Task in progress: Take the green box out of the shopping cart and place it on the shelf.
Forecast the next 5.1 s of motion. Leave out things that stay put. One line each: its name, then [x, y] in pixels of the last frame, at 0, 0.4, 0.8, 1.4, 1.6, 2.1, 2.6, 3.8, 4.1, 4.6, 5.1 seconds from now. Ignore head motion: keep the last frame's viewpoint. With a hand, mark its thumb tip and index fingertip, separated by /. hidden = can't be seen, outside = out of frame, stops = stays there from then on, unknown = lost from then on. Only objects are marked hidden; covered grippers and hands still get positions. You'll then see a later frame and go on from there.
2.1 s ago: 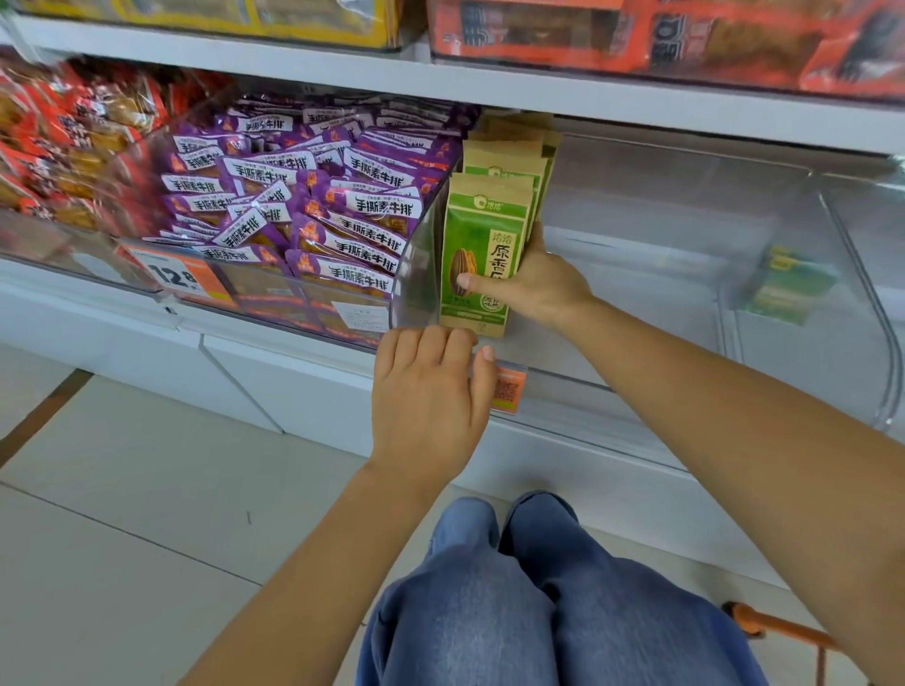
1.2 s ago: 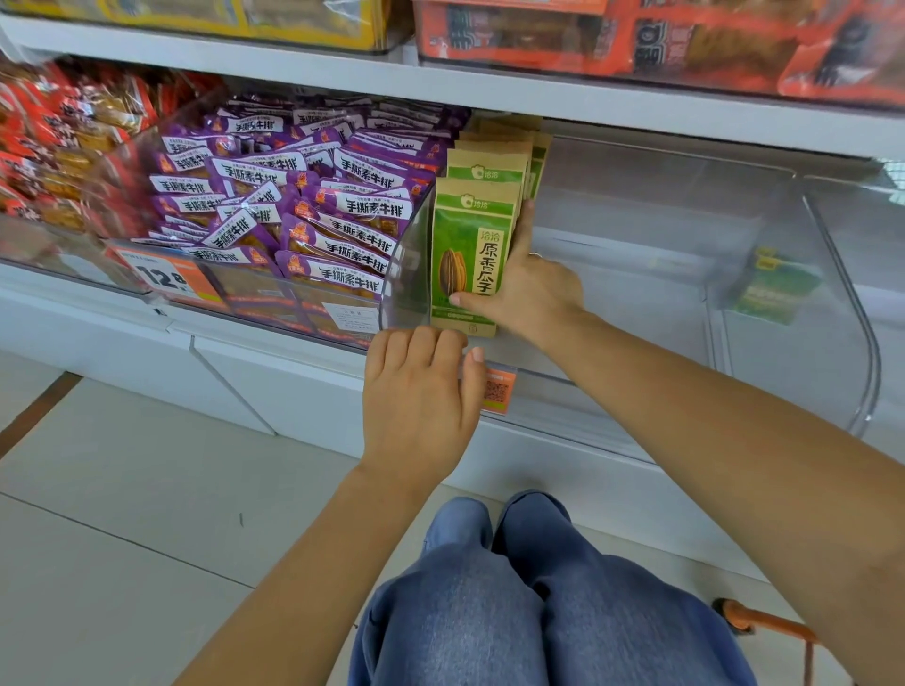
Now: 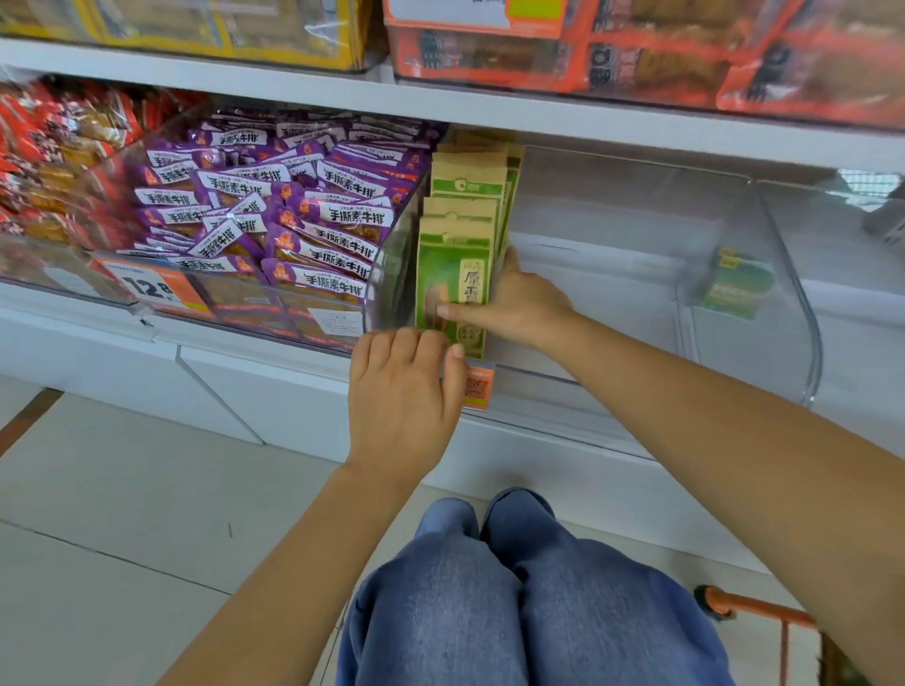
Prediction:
green sunflower seed packet: hidden outside outside outside outside [722, 434] [473, 265] [443, 267] [469, 278] [457, 289] [457, 289]
left hand: [446, 343]/[435, 357] [771, 442]/[737, 417] outside outside outside [725, 411]/[732, 407] [459, 262]/[442, 246] [455, 302]/[441, 314] [483, 284]/[478, 280] outside outside
right hand: [436, 305]/[497, 248] outside/[879, 386] outside outside outside [738, 452]/[712, 407] [461, 276]/[468, 260] [460, 288]/[483, 261] [506, 306]/[523, 274] outside outside

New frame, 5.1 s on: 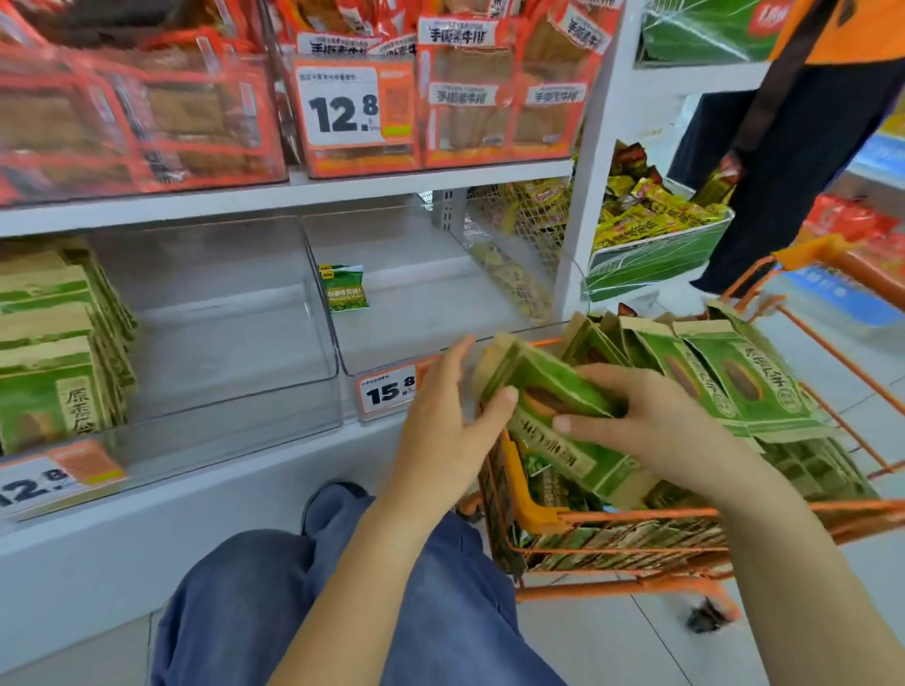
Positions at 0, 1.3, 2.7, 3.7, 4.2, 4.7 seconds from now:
green sunflower seed packet: [552, 389] [26, 405] hidden [18, 398] stops
green sunflower seed packet: hidden hidden [586, 394] [366, 411] [278, 302] [171, 302]
left hand: [513, 387]/[485, 334] outside [507, 412]/[522, 362] [281, 356]/[301, 372] [152, 374]/[170, 365] [189, 416]/[206, 408]
right hand: [548, 420]/[544, 397] [48, 421]/[70, 416] [568, 373]/[592, 390] [326, 373]/[342, 378] [279, 309]/[284, 298] [162, 318]/[173, 290]

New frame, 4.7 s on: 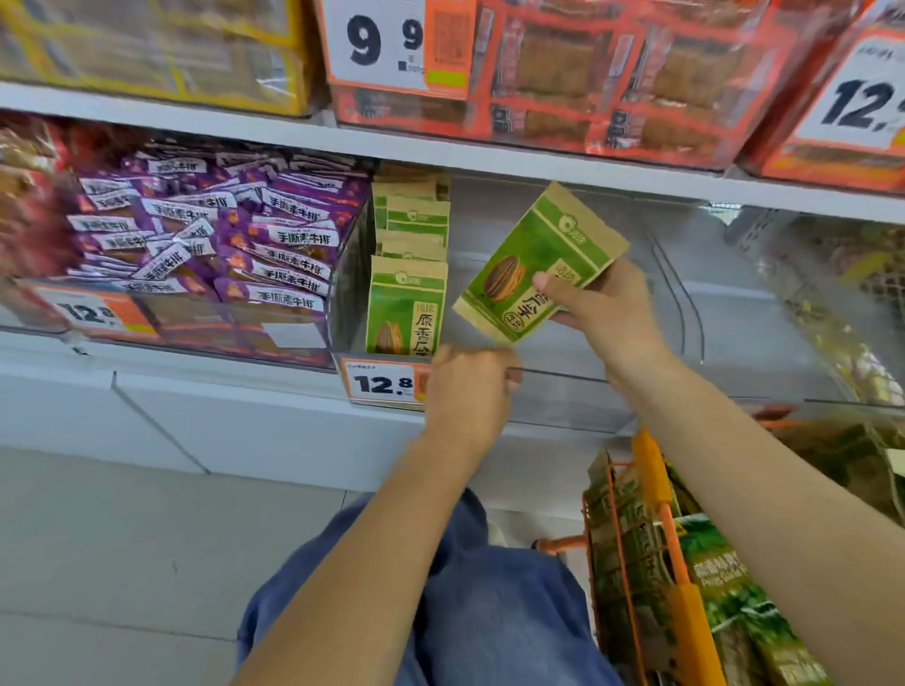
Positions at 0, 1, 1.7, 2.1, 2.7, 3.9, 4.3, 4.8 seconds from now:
green sunflower seed packet: [540, 265] [621, 282] [499, 276] [496, 285] [447, 272] [413, 233] stops
left hand: [501, 373]/[515, 372] [498, 390]/[513, 387] [418, 336]/[370, 235] [402, 313]/[386, 233] [400, 324]/[413, 244] [364, 331]/[398, 221] [356, 312]/[394, 230] [362, 325]/[415, 217]
right hand: [540, 280]/[549, 255] [626, 285]/[631, 268] [500, 276]/[505, 253] [510, 298]/[505, 273] [455, 247]/[458, 277] [449, 204]/[401, 223] [465, 198]/[410, 215] [475, 193]/[442, 219]

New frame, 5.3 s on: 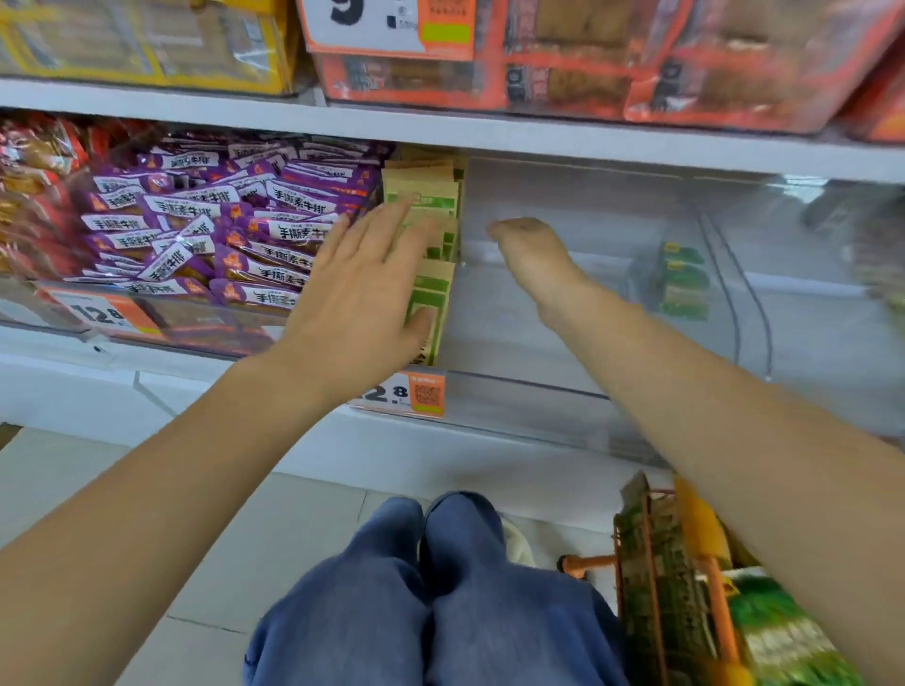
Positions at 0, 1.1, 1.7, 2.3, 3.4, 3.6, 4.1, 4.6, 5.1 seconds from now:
green sunflower seed packet: hidden outside [491, 334] [405, 320] [394, 342] [394, 342] [394, 342] [394, 342] hidden
green sunflower seed packet: hidden hidden hidden hidden outside [727, 466] [386, 288] [397, 291] [399, 329]
left hand: [424, 313]/[430, 211] outside [451, 345]/[450, 283] [394, 319]/[394, 247] outside [708, 447]/[706, 410] [380, 288]/[367, 239] [377, 312]/[386, 268] [370, 340]/[394, 268]
right hand: [492, 226]/[493, 242] outside [503, 343]/[510, 299] [481, 338]/[476, 320] outside [781, 406]/[779, 340] [421, 256]/[436, 258] [408, 301]/[418, 300] [447, 242]/[389, 271]

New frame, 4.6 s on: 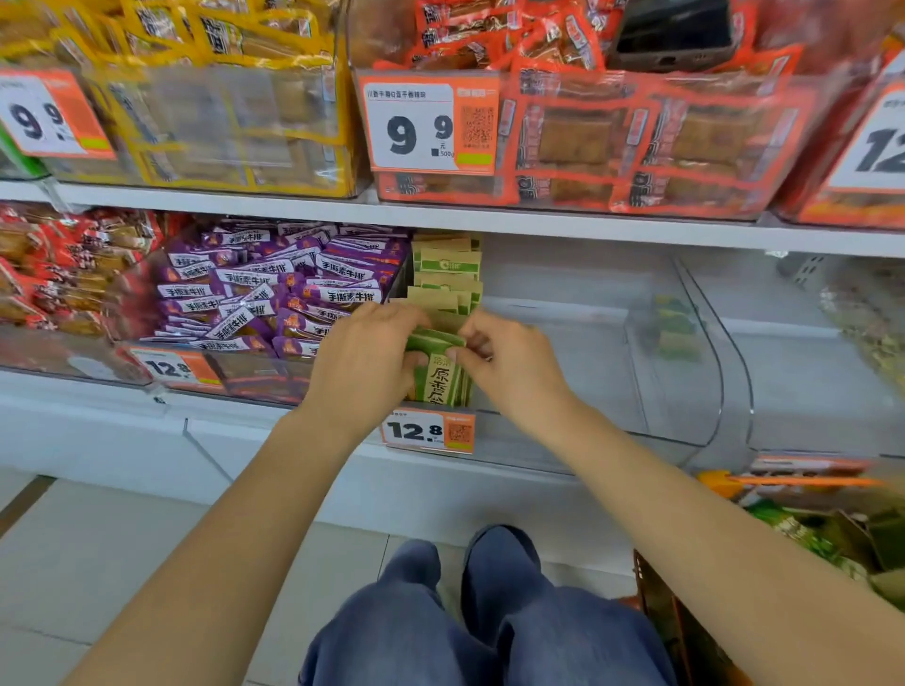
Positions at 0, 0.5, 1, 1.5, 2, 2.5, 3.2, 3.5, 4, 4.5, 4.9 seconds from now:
green sunflower seed packet: [436, 344] [435, 376] [437, 373] [437, 373] [437, 373] [437, 373] [437, 373] [437, 373] [437, 373] [437, 373] [429, 375]
green sunflower seed packet: hidden [471, 293] [497, 326] [492, 328] [483, 317] [506, 292] [490, 289] [454, 295] [441, 293] hidden hidden
left hand: [419, 361]/[427, 325] [411, 385]/[431, 325] [422, 382]/[439, 297] [425, 384]/[437, 298] [421, 390]/[435, 307] [422, 389]/[434, 306] [422, 387]/[442, 308] [420, 387]/[442, 305] [413, 401]/[443, 322] [420, 341]/[388, 290] [436, 390]/[374, 317]
right hand: [445, 352]/[454, 351] [473, 302]/[424, 327] [505, 308]/[477, 320] [490, 327]/[489, 342] [478, 316]/[478, 330] [492, 295]/[502, 295] [480, 325]/[484, 309] [475, 347]/[468, 359] [486, 286]/[440, 311] [503, 273]/[488, 296] [494, 256]/[456, 269]

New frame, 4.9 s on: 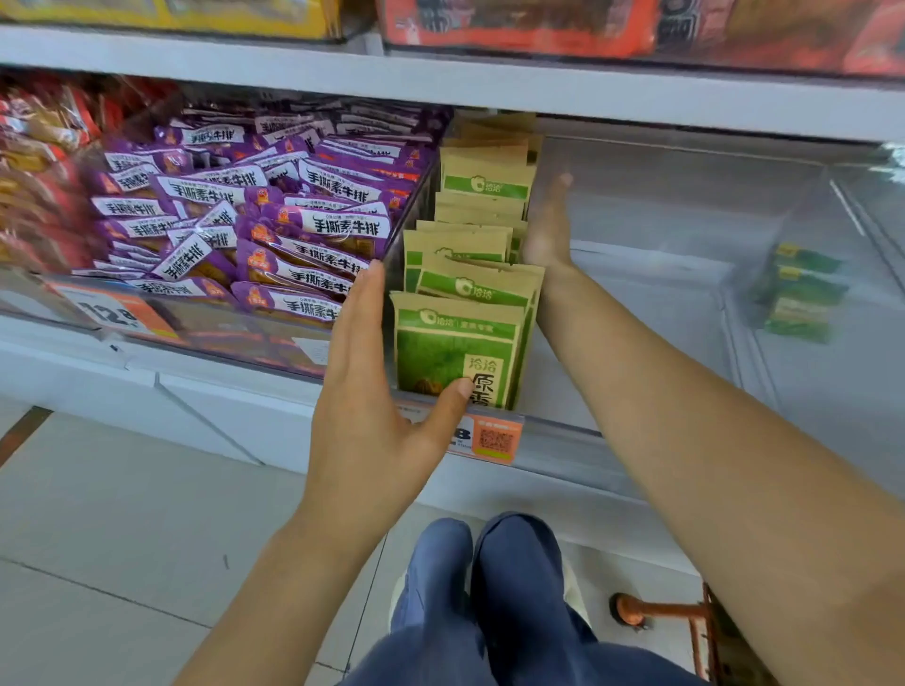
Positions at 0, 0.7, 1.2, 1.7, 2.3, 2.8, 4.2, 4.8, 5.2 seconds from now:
green sunflower seed packet: [455, 354] [432, 345] [440, 357] [442, 352] [431, 354] stops
green sunflower seed packet: hidden hidden hidden hidden hidden outside [648, 280] [594, 233] [567, 200]
left hand: [465, 378]/[374, 261] [439, 376]/[395, 248] [425, 371]/[403, 319] [412, 378]/[399, 234] [428, 369]/[368, 214] outside [609, 396]/[583, 398] [609, 416]/[587, 428] [612, 407]/[584, 448]
right hand: [557, 174]/[499, 193] [510, 264]/[451, 273] [506, 264]/[464, 266] [530, 213]/[469, 236] [596, 217]/[582, 232] unknown

